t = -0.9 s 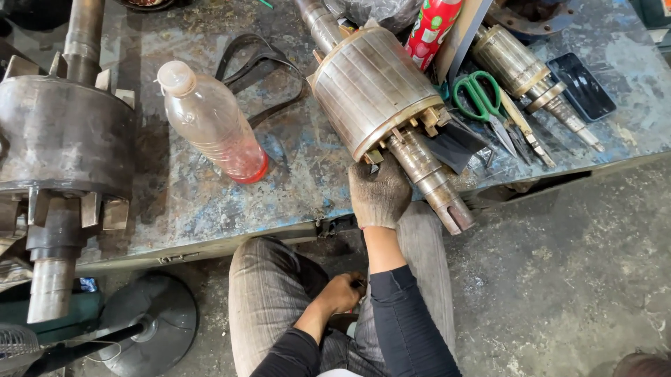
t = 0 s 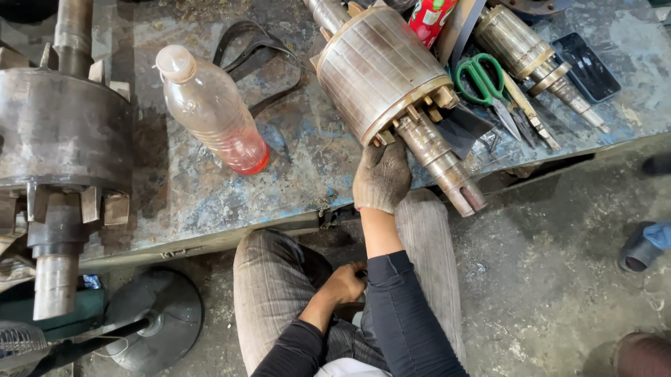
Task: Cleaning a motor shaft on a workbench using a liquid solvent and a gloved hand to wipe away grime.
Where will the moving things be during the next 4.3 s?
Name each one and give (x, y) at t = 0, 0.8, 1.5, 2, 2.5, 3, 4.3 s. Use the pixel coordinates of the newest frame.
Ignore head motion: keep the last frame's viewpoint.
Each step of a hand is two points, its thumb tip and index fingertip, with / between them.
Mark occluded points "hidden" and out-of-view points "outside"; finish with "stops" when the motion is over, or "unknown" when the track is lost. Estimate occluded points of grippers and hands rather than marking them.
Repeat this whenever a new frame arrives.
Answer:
right hand: (378, 141)/(389, 138) (381, 145)/(386, 138) (379, 146)/(380, 141) (381, 138)/(388, 141) (367, 136)/(381, 127) (379, 138)/(377, 144) (368, 141)/(379, 134)

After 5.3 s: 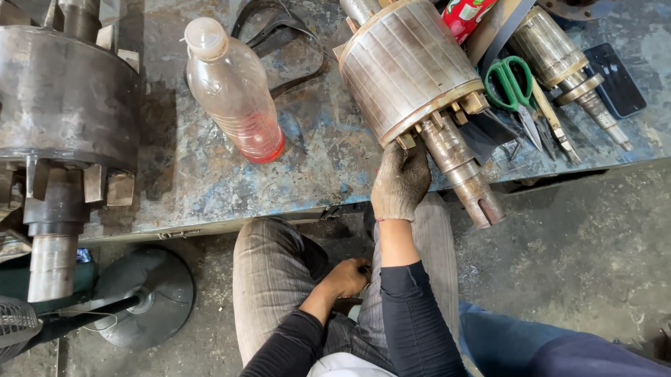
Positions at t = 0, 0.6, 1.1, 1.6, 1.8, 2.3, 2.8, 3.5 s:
right hand: (393, 146)/(398, 131) (393, 150)/(401, 137) (397, 147)/(405, 134) (394, 153)/(404, 145) (398, 150)/(400, 146) (389, 157)/(393, 159) (401, 147)/(410, 161) (378, 171)/(398, 148)

